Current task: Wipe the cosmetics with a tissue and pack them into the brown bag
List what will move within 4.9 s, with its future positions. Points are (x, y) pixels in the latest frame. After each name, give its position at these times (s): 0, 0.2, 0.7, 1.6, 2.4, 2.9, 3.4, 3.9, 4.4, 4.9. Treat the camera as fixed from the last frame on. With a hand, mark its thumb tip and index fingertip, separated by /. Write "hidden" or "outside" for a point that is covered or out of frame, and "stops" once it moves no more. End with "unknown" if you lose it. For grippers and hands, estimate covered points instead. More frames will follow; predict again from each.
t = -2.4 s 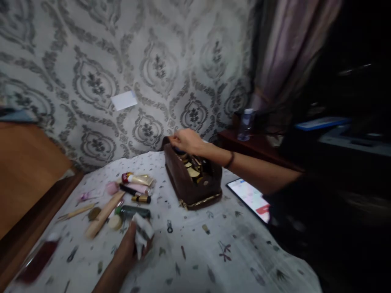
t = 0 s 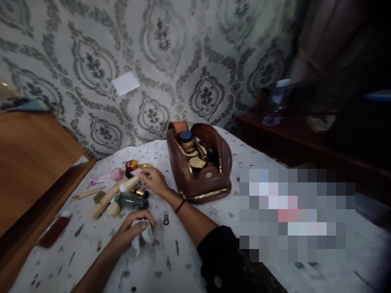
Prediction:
white tissue: (143, 234) (140, 239) (137, 241) (126, 222) (123, 192) (122, 195) (113, 197) (115, 196) (112, 199) (110, 197)
cream tube with white cap: (130, 183) (133, 182) (144, 171) (131, 192) (136, 195) (132, 198) (126, 201) (127, 199) (128, 198) (131, 195)
left hand: (149, 222)/(151, 228) (149, 224)/(153, 229) (147, 227)/(154, 232) (128, 207)/(133, 212) (127, 189)/(131, 187) (126, 191)/(131, 189) (121, 190)/(123, 188) (122, 190)/(125, 187) (113, 193)/(119, 188) (112, 187)/(118, 183)
right hand: (137, 175)/(137, 175) (141, 171)/(140, 174) (151, 163)/(152, 171) (140, 190)/(137, 188) (138, 199)/(134, 193) (132, 205)/(132, 193) (126, 214)/(126, 192) (137, 202)/(128, 196) (133, 204)/(127, 195) (135, 198)/(132, 191)

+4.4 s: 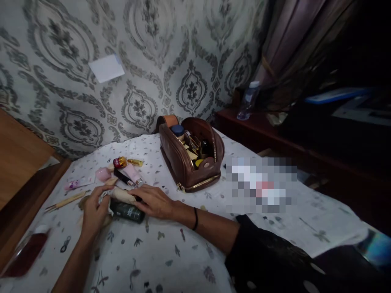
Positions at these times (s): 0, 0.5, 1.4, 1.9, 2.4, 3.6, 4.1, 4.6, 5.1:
white tissue: (105, 199) (105, 197) (105, 200) (97, 174) (97, 173) (114, 163) (118, 159) (114, 159) (120, 164)
cream tube with white cap: (123, 196) (126, 193) (127, 189) (141, 172) (145, 173) stops
left hand: (107, 193)/(112, 187) (107, 186)/(111, 181) (108, 173)/(113, 181) (99, 170)/(103, 167) (100, 170)/(96, 171) (120, 165)/(117, 156) (123, 163)/(121, 156) (123, 161)/(120, 155) (123, 166)/(124, 159)
right hand: (133, 201)/(125, 192) (134, 194)/(128, 187) (137, 184)/(134, 183) (146, 175)/(146, 169) (150, 180)/(145, 172) (150, 182)/(143, 176) stops

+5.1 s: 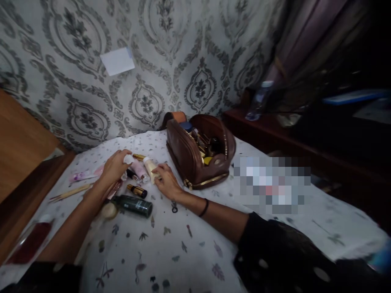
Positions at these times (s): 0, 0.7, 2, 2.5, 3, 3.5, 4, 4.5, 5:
white tissue: (128, 160) (110, 177) (114, 161) (114, 165) (121, 162) (129, 159) (137, 155) (128, 167) (119, 180)
cream tube with white cap: (152, 169) (150, 169) (149, 171) (147, 171) (148, 171) (148, 170) (148, 177) stops
pink tube with silver cap: (139, 170) (139, 170) (139, 170) (139, 170) (139, 170) (146, 178) (142, 177) (145, 176) (153, 164)
small gold tube: (139, 156) (139, 156) (139, 156) (139, 156) (139, 156) (139, 156) (145, 157) (140, 163) (131, 169)
left hand: (130, 161)/(132, 154) (112, 162)/(116, 170) (116, 163)/(114, 158) (116, 165)/(115, 161) (134, 173)/(142, 167) (142, 182)/(143, 175) (137, 158)/(144, 151) (135, 158)/(136, 157) (122, 175)/(126, 173)
right hand: (157, 179)/(150, 173) (157, 179)/(151, 173) (157, 178)/(153, 174) (158, 178)/(151, 174) (156, 179)/(152, 174) (149, 184)/(150, 176) (149, 180)/(148, 176) (152, 174)/(152, 172) (161, 164)/(161, 162)

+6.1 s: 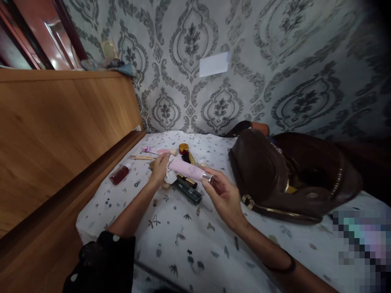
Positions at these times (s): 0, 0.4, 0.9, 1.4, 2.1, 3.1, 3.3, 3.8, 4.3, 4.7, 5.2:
white tissue: (170, 173) (168, 180) (175, 167) (174, 164) (177, 164) (180, 160) (182, 166) (185, 166) (177, 173) (186, 171) (180, 162)
pink tube with silver cap: (189, 170) (172, 186) (182, 190) (196, 177) (194, 178) (196, 171) (199, 174) (202, 170) (198, 175) (213, 178) (211, 175)
left hand: (169, 152)/(175, 156) (167, 154)/(171, 158) (176, 163)/(181, 159) (174, 161)/(179, 155) (176, 162)/(181, 161) (175, 162)/(180, 159) (182, 169)/(186, 163) (187, 173)/(192, 165) (179, 163)/(181, 156) (189, 174)/(190, 166) (180, 166)/(182, 157)
right hand: (202, 180)/(200, 169) (197, 195)/(198, 183) (194, 202)/(189, 190) (202, 195)/(196, 188) (204, 197)/(196, 194) (202, 198)/(194, 198) (204, 197)/(195, 194) (208, 193)/(198, 189) (199, 202)/(193, 194) (210, 195)/(201, 187) (210, 198)/(199, 193)

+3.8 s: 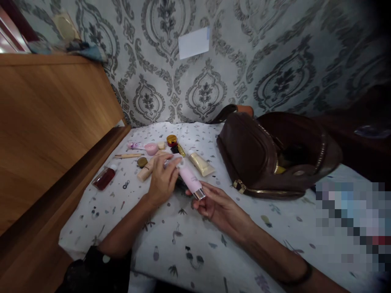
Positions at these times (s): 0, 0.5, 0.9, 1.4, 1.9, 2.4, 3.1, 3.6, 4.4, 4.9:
white tissue: (174, 161) (166, 169) (175, 166) (168, 157) (169, 168) (166, 158) (166, 164) (175, 169) (197, 185) (197, 189)
pink tube with silver cap: (190, 178) (184, 179) (191, 182) (187, 180) (188, 182) (185, 181) (189, 178) (194, 181) (194, 172) (199, 174)
left hand: (177, 169)/(182, 159) (167, 159)/(168, 151) (179, 169)/(180, 160) (169, 161)/(170, 151) (171, 161)/(172, 154) (167, 159)/(169, 152) (167, 160)/(168, 152) (179, 169)/(177, 163) (192, 186)/(200, 181) (194, 189)/(201, 185)
right hand: (201, 187)/(191, 183) (192, 198)/(186, 189) (203, 190)/(193, 181) (204, 193)/(191, 187) (202, 190)/(191, 186) (201, 194)/(192, 188) (204, 192)/(193, 188) (204, 188)/(195, 181) (205, 191)/(196, 183) (209, 182)/(201, 176)

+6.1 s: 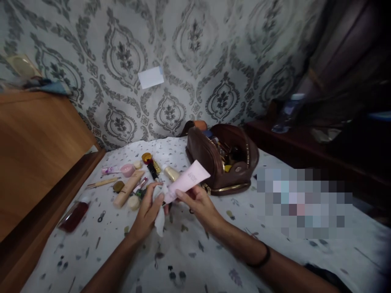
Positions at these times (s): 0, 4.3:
left hand: (163, 192)/(164, 186) (196, 208)/(195, 203)

